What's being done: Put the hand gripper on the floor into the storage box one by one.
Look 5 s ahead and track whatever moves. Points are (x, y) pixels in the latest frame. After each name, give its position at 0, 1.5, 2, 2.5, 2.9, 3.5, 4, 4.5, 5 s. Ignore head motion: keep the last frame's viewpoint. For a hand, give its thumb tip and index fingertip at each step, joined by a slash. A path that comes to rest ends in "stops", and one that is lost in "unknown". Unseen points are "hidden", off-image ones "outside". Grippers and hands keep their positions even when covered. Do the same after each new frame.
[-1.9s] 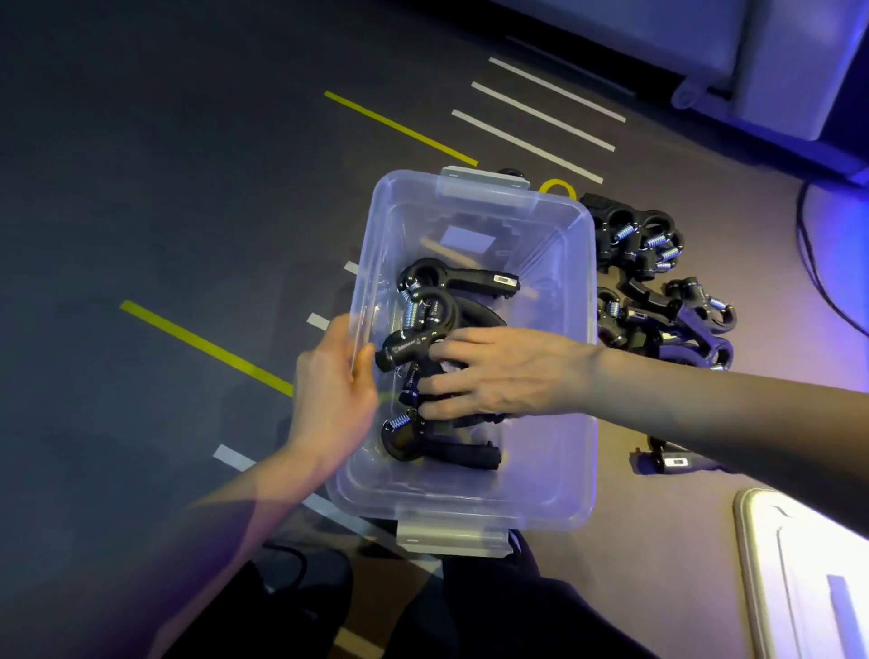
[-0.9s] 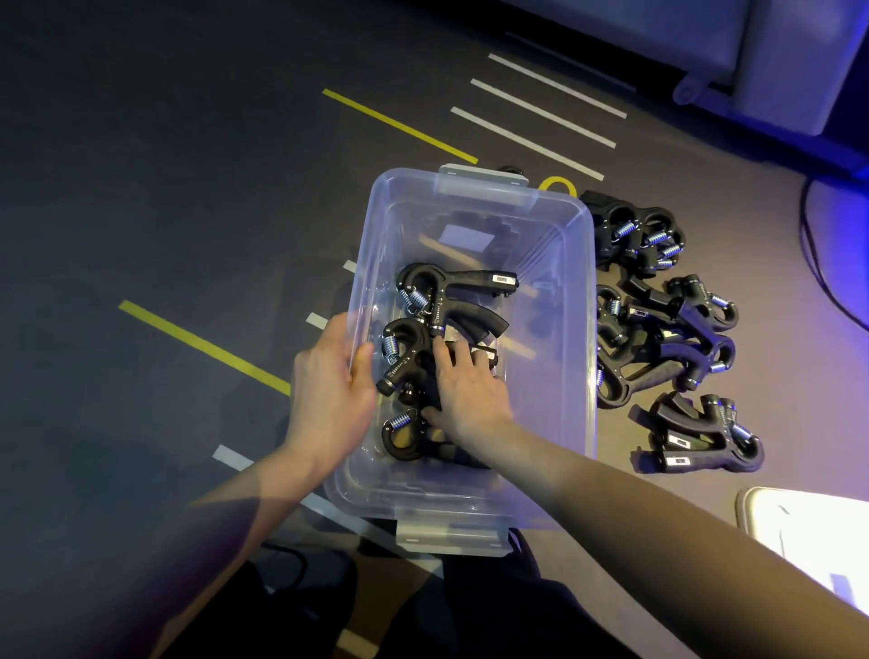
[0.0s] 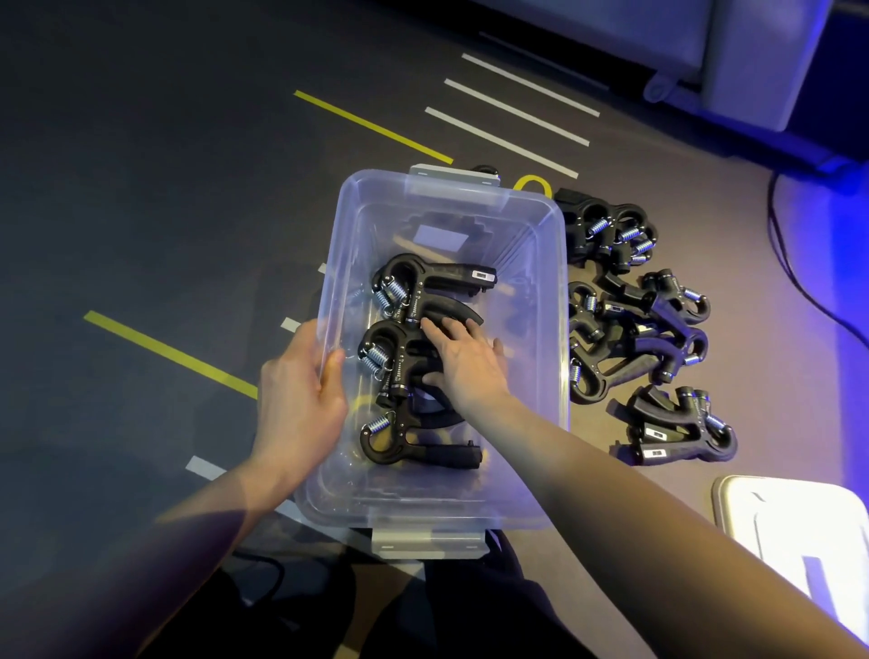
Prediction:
black hand gripper: (676, 417) (688, 421) (702, 413) (600, 300) (415, 409) (409, 419) (398, 420) (397, 433) (398, 439)
right hand: (425, 374)/(426, 312) (638, 416)/(677, 402) (673, 412)/(700, 397) (604, 350)/(581, 287) (471, 410)/(408, 417) (422, 416)/(384, 412) (419, 449)/(393, 441) (385, 481)/(383, 448) (378, 455)/(370, 423)

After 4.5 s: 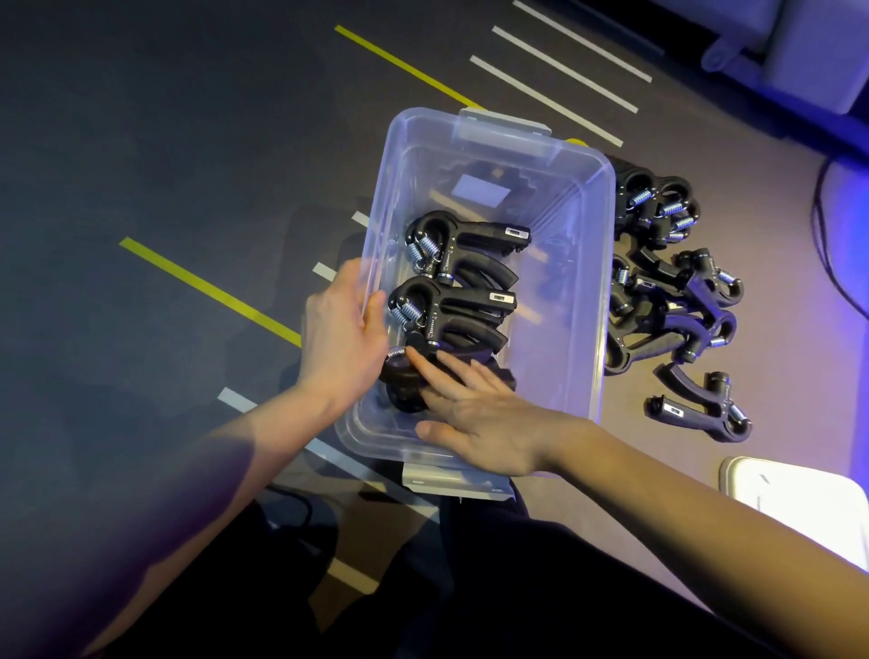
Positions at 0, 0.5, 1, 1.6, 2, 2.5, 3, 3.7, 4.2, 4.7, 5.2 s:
black hand gripper: (697, 319) (697, 319) (697, 319) (697, 319) (697, 319) (688, 321) (677, 323) (700, 188) (460, 229) stops
left hand: (372, 286)/(372, 278) (372, 287)/(375, 278) (369, 289)/(373, 270) (383, 286)/(380, 288) (395, 283)/(383, 277) (391, 282)/(377, 284) (391, 286)/(391, 271) (376, 290)/(373, 287) stops
right hand: (417, 422)/(411, 394) (410, 398)/(400, 370) (408, 406)/(407, 367) (656, 313)/(669, 288) (646, 315)/(676, 293) (655, 335)/(663, 329) (669, 341)/(661, 339) (672, 257)/(678, 230) (505, 242)/(490, 231) (471, 272)/(473, 229) (432, 298)/(440, 243)

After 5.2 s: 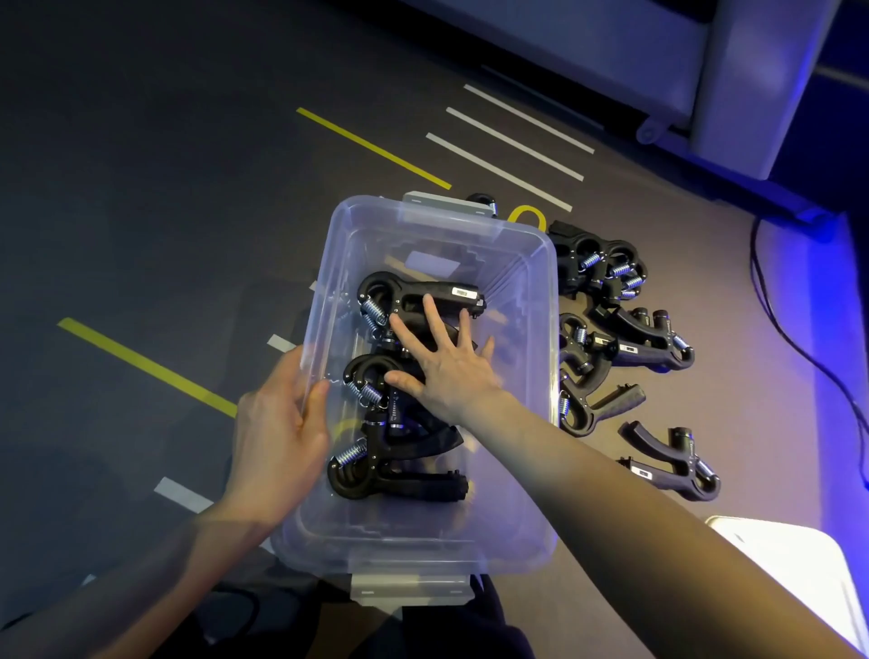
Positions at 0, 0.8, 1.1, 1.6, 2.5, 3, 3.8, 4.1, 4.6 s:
black hand gripper: (592, 406) (588, 407) (590, 407) (614, 400) (425, 379) (397, 387) (403, 387) stops
left hand: (319, 380)/(322, 374) (332, 374)/(327, 362) (330, 374)/(325, 357) (325, 372)/(323, 367) (320, 372)/(324, 369) (318, 371)/(326, 364) (320, 368)/(321, 369) (318, 371)/(321, 368) (325, 370)/(321, 360)
right hand: (387, 372)/(396, 315) (544, 425)/(591, 388) (558, 419)/(590, 381) (573, 415)/(611, 371) (402, 451)/(397, 367) (333, 383)/(392, 383) (375, 441)/(361, 358) (372, 442)/(354, 363) (534, 356)/(557, 309)

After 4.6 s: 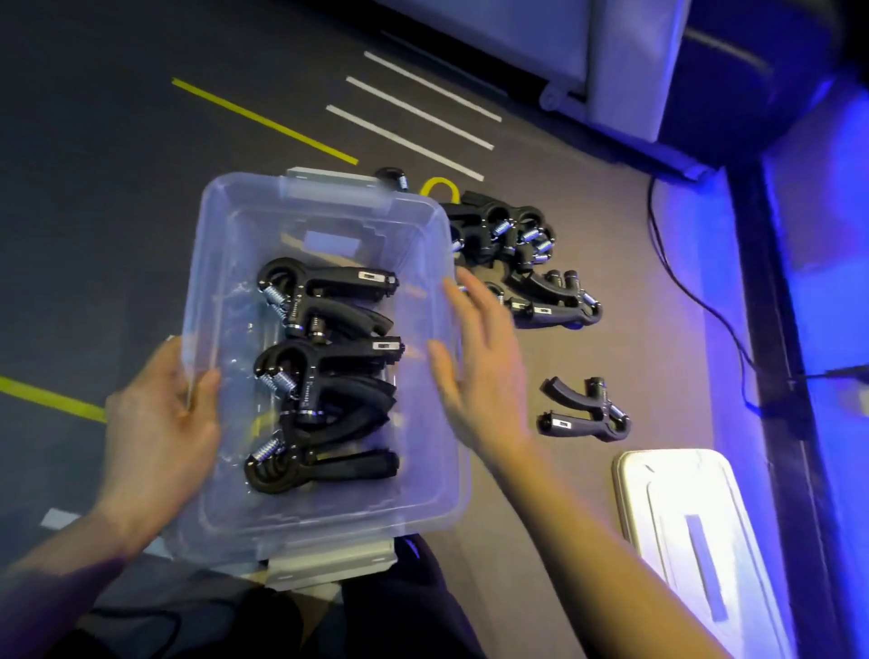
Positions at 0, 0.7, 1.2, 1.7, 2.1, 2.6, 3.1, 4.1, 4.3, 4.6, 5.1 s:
black hand gripper: (587, 410) (591, 412) (535, 387) (543, 312) (356, 352) (309, 436) (302, 445) (310, 452) (306, 453) (306, 454) (334, 461)
left hand: (215, 365)/(209, 356) (217, 364)/(228, 343) (223, 364)/(222, 346) (214, 367)/(217, 352) (209, 365)/(210, 336) (207, 363)/(206, 339) (205, 363)/(202, 341) (204, 365)/(205, 346) (204, 366)/(206, 349) (206, 366)/(197, 346) (326, 351)/(302, 269)
right hand: (433, 326)/(454, 277) (546, 397)/(581, 380) (495, 404)/(516, 389) (471, 361)/(497, 321) (383, 443)/(340, 409) (355, 477)/(312, 466) (334, 435)/(298, 447) (296, 489)/(270, 444) (295, 493)/(273, 448) (290, 477)/(281, 422) (420, 315)/(432, 254)

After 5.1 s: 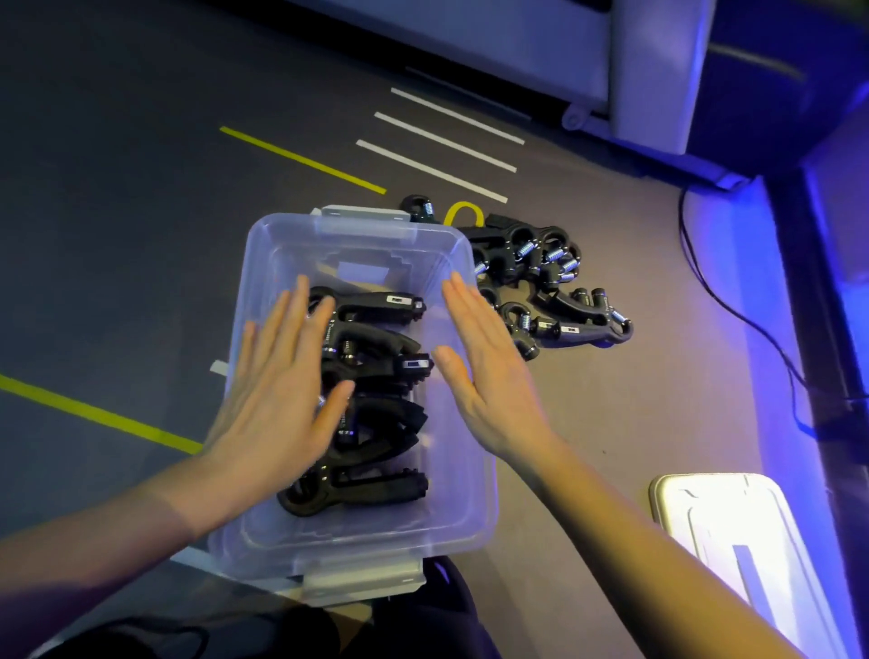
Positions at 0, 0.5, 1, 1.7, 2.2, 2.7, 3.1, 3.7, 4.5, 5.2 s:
black hand gripper: (516, 330) (509, 333) (505, 329) (550, 300) (406, 303) (347, 286) (354, 318) stops
black hand gripper: (584, 318) (584, 318) (584, 318) (584, 318) (584, 318) (584, 318) (584, 318) (584, 318) (595, 319) (610, 316)
left hand: (357, 375)/(335, 299) (510, 358)/(491, 282) (517, 351)/(486, 278) (508, 328)/(466, 256) (330, 382)/(291, 303) (305, 378)/(266, 288) (305, 381)/(266, 292) (319, 361)/(270, 287) (350, 319)/(298, 262) (544, 346)/(512, 268)
right hand: (444, 340)/(456, 281) (520, 342)/(530, 335) (499, 338)/(526, 334) (549, 310)/(576, 281) (421, 311)/(437, 255) (406, 306)/(379, 275) (379, 345)/(342, 294) (358, 300)/(384, 237) (554, 326)/(567, 319) (576, 330)/(581, 328)

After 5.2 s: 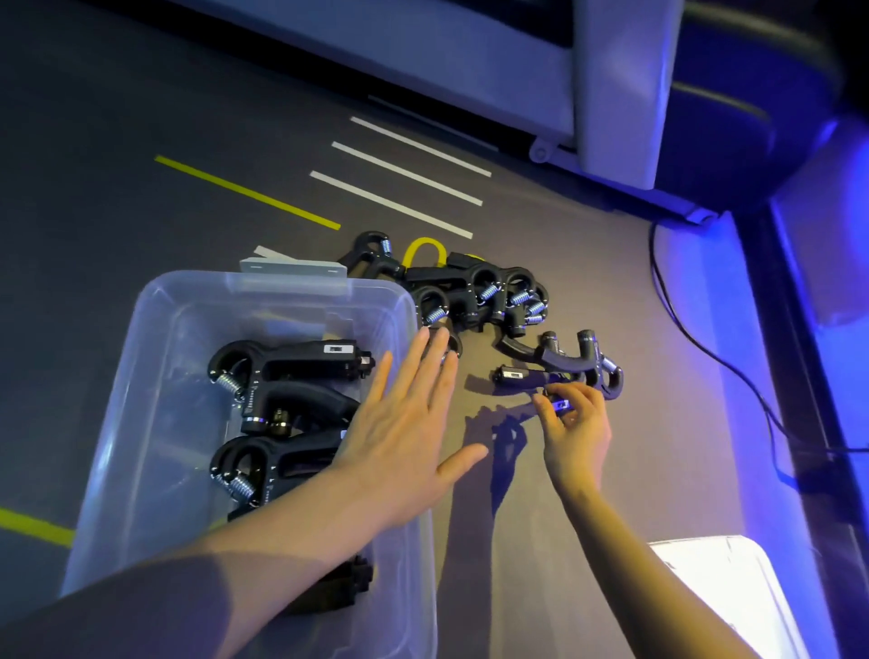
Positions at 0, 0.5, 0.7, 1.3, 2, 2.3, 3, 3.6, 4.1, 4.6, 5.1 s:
black hand gripper: (577, 370) (443, 312) (260, 429) (270, 457) (277, 443) (177, 469) stops
black hand gripper: (523, 374) (523, 374) (523, 374) (523, 374) (523, 374) (523, 374) (539, 364) (504, 353) (248, 508) (239, 534) (238, 550)
left hand: (491, 434)/(457, 334) (326, 437)/(300, 313) (225, 444)/(182, 325) (169, 485)/(150, 383) (292, 433)/(255, 335) (446, 445)/(414, 336) (478, 442)/(453, 365) (308, 514)/(303, 380) outside/(143, 478) (147, 654)/(154, 505) (156, 637)/(154, 487)
right hand: (538, 390)/(544, 386) (464, 393)/(448, 363) (346, 422)/(312, 408) (303, 432)/(281, 420) (285, 406)/(291, 332) (480, 360)/(505, 326) (509, 390)/(518, 369) (461, 445)/(472, 389) (263, 629)/(245, 555) (261, 548)/(258, 536) (266, 490)/(247, 466)

